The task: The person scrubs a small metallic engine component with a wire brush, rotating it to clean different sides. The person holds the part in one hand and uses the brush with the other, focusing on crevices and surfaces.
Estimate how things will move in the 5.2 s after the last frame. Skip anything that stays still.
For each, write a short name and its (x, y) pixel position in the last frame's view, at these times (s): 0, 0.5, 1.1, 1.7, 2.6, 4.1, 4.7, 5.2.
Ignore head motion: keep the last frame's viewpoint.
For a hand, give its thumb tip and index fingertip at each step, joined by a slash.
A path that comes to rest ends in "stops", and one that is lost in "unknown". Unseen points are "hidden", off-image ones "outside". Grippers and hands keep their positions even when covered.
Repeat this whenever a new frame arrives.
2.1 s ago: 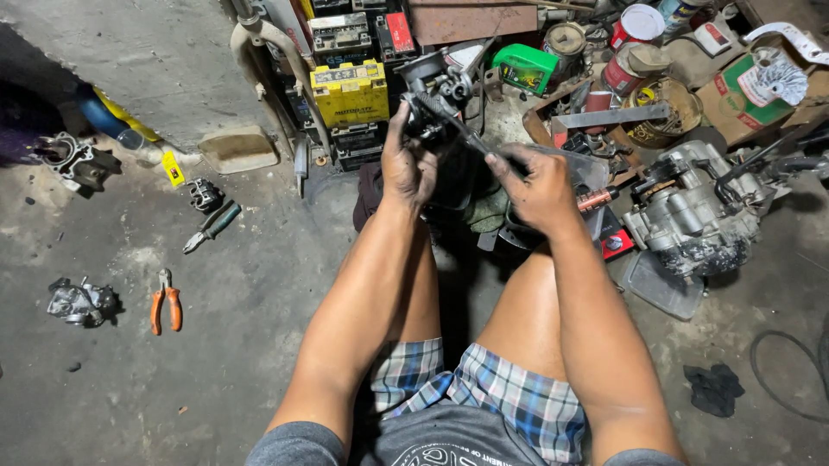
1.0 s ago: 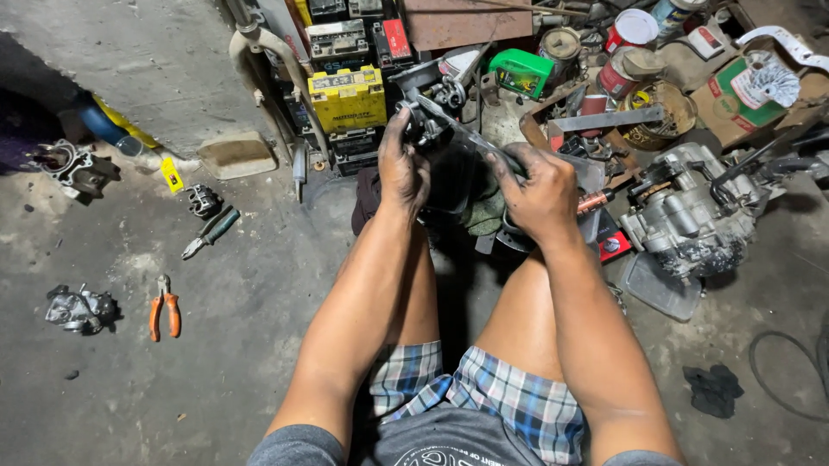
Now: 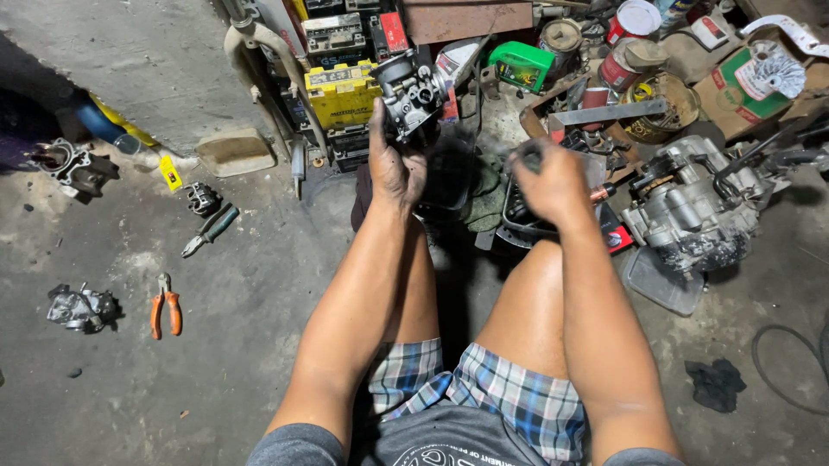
small metal carburetor: (409, 97) (411, 89) (412, 97) (407, 98) (409, 96) (444, 116) (443, 117) (430, 107)
green-handled wire brush: (499, 150) (482, 176) (507, 121) (495, 125) (527, 106) (519, 116) (517, 115) (510, 116)
left hand: (379, 95)/(399, 92) (406, 106)/(394, 104) (390, 96)/(394, 105) (390, 100)/(389, 104) (396, 103)/(393, 103) (413, 96)/(433, 119) (439, 110)/(427, 117) (435, 112)/(409, 109)
right hand: (512, 172)/(517, 168) (493, 180)/(500, 177) (526, 136)/(525, 132) (519, 145)/(519, 140) (553, 125)/(550, 124) (537, 124)/(549, 122) (541, 125)/(549, 125) (530, 126)/(537, 131)

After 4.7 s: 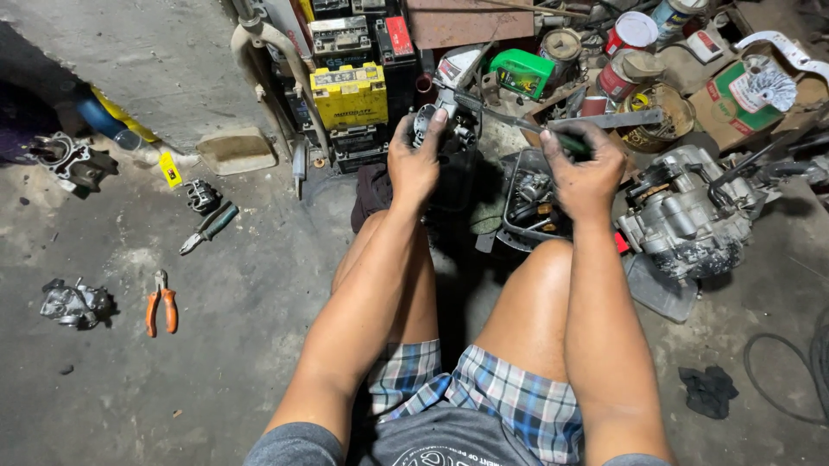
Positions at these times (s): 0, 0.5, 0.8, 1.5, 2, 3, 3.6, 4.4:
green-handled wire brush: (517, 122) (510, 122) (495, 117) (493, 125) (496, 130) (504, 123) (502, 127) (508, 137)
left hand: (441, 115)/(428, 121) (437, 116)/(411, 112) (462, 123)/(431, 108) (459, 120)/(429, 112) (435, 113)/(432, 116) (426, 98)/(446, 120) (421, 97)/(444, 117) (412, 105)/(426, 120)
right hand: (541, 132)/(548, 132) (530, 133)/(537, 137) (519, 132)/(526, 136) (517, 138)/(528, 144) (516, 143)/(524, 147) (529, 134)/(538, 138) (524, 137)/(537, 140) (530, 143)/(539, 148)

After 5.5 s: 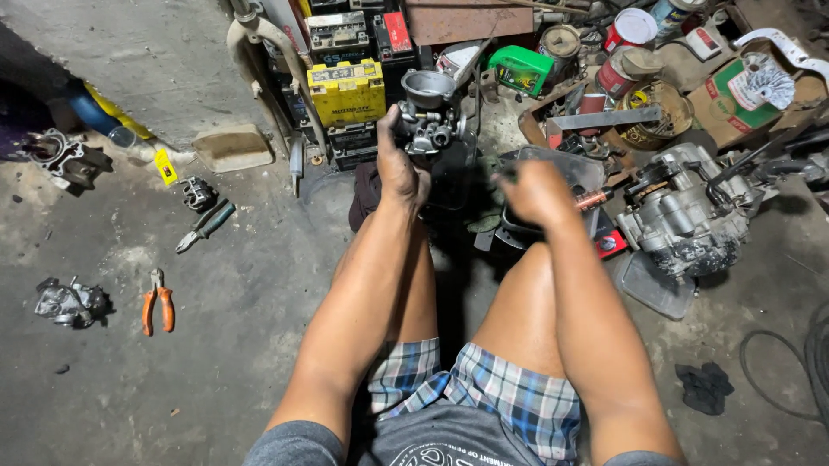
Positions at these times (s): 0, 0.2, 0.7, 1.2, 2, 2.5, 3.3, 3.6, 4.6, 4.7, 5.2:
small metal carburetor: (427, 113) (427, 114) (427, 111) (449, 117) (446, 120) (445, 123) (422, 115) (420, 114) stops
green-handled wire brush: (490, 172) (474, 188) (530, 125) (510, 138) (512, 135) (519, 138) (485, 174) (502, 152) (504, 139) (513, 129) (489, 183)
left hand: (392, 103)/(415, 116) (395, 103)/(418, 113) (390, 93)/(423, 111) (414, 88)/(449, 111) (414, 99)/(427, 116) (412, 95)/(434, 119) (381, 92)/(424, 94) (386, 93)/(422, 96) (397, 94)/(405, 110) (389, 94)/(409, 107) (374, 88)/(425, 89)
right hand: (498, 185)/(509, 182) (484, 194)/(492, 187) (559, 131)/(566, 147) (526, 138)/(537, 157) (536, 139)/(547, 154) (545, 135)/(557, 153) (494, 183)/(506, 182) (512, 164)/(516, 161) (529, 141)/(538, 161) (534, 140)/(548, 160) (501, 188)/(507, 183)

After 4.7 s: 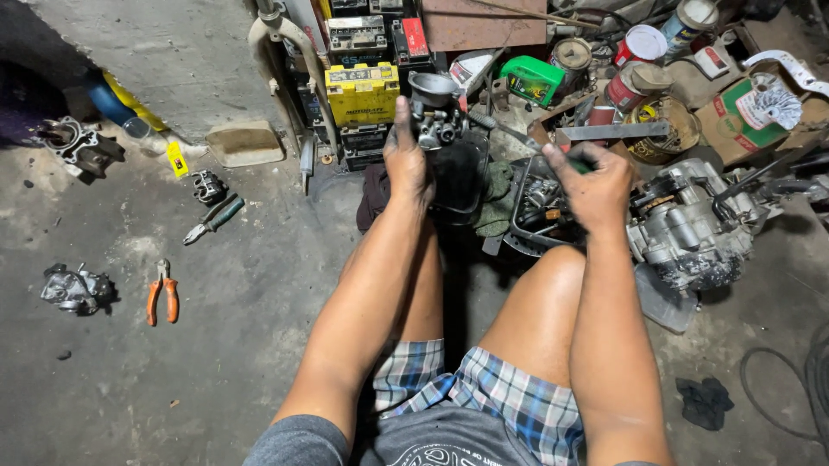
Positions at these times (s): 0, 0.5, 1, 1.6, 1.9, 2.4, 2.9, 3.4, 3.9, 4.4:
small metal carburetor: (434, 113) (432, 115) (428, 114) (422, 113) (421, 113) (417, 113) (426, 117) (421, 116) (429, 117) (429, 117)
green-handled wire brush: (525, 138) (498, 191) (536, 123) (490, 151) (480, 156) (499, 185) (523, 131) (506, 144) stops
left hand: (406, 99)/(423, 113) (391, 92)/(439, 95) (395, 99)/(423, 109) (393, 102)/(403, 118) (393, 105)/(399, 123) (383, 98)/(413, 108) (390, 98)/(424, 109) (396, 106)/(414, 113) (413, 108)/(423, 118) (429, 117)/(394, 125)
right hand: (546, 150)/(558, 170) (510, 196)/(516, 191) (553, 134)/(564, 147) (507, 164)/(520, 169) (502, 174)/(507, 177) (503, 196)/(513, 198) (538, 142)/(551, 156) (527, 154)/(536, 167) stops

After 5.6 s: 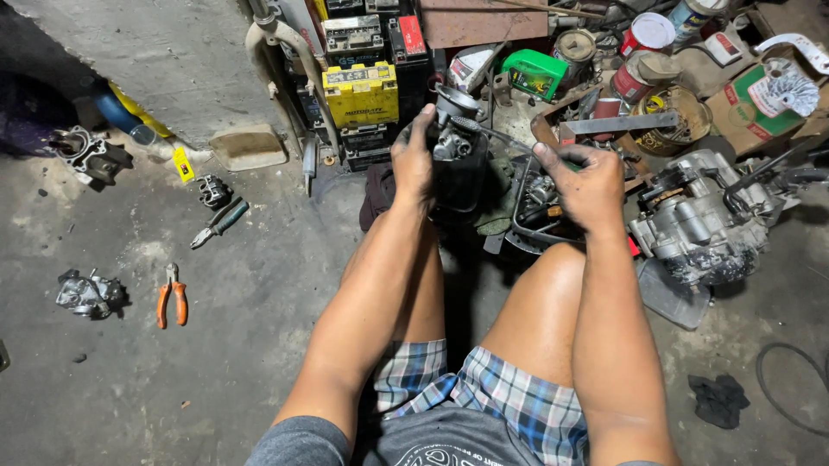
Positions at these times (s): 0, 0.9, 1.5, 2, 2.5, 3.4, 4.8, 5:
small metal carburetor: (453, 124) (441, 120) (429, 118) (436, 119) (433, 116) (429, 119) (419, 112) (426, 112)
green-handled wire brush: (516, 142) (506, 169) (525, 124) (481, 154) (479, 152) (479, 197) (490, 148) (483, 147)
left hand: (436, 104)/(437, 120) (413, 97)/(434, 113) (396, 100)/(424, 105) (409, 104)/(428, 113) (410, 103)/(422, 119) (400, 101)/(426, 101) (388, 99)/(413, 103) (397, 100)/(422, 106)
right hand: (541, 143)/(544, 163) (514, 175)/(526, 179) (547, 141)/(544, 150) (503, 164)/(509, 166) (506, 161)/(511, 165) (496, 203)/(505, 196) (510, 157)/(516, 158) (501, 157)/(507, 159)

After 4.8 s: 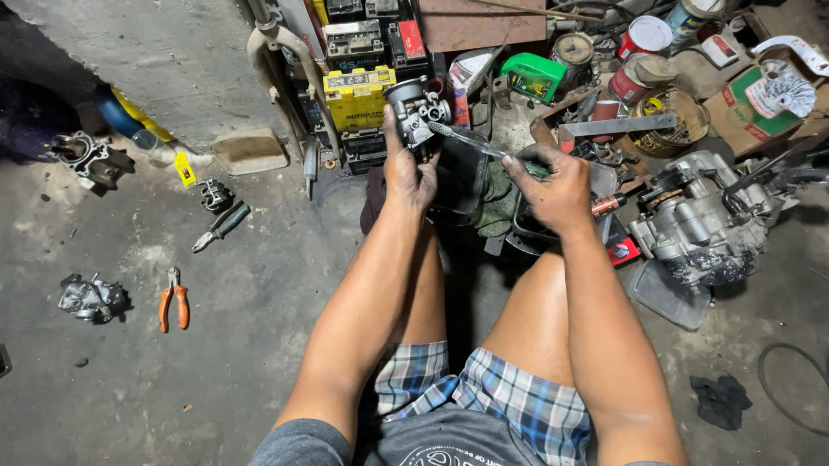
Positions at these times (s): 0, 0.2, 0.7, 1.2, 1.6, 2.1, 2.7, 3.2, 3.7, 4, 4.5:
small metal carburetor: (417, 114) (424, 113) (430, 113) (431, 113) (421, 113) (421, 112) (425, 112) (420, 112) (437, 114) stops
green-handled wire brush: (488, 149) (481, 148) (477, 152) (482, 142) (521, 148) (485, 192) (490, 154) (480, 157) (492, 192) (505, 177) (505, 137)
left hand: (386, 101)/(412, 104) (395, 101)/(420, 108) (412, 102)/(420, 113) (408, 102)/(415, 112) (391, 100)/(415, 103) (396, 97)/(418, 98) (398, 106)/(416, 107) (394, 98)/(418, 102) (409, 98)/(433, 103) (416, 97)/(431, 103) (418, 102)/(425, 108)
right hand: (508, 159)/(514, 159) (499, 158)/(505, 160) (496, 164)/(505, 167) (504, 160)/(510, 162) (537, 156)/(540, 166) (501, 194)/(507, 192) (508, 163)/(515, 162) (503, 165)/(510, 165) (508, 198)/(516, 190) (513, 184)/(522, 179) (528, 149)/(537, 160)

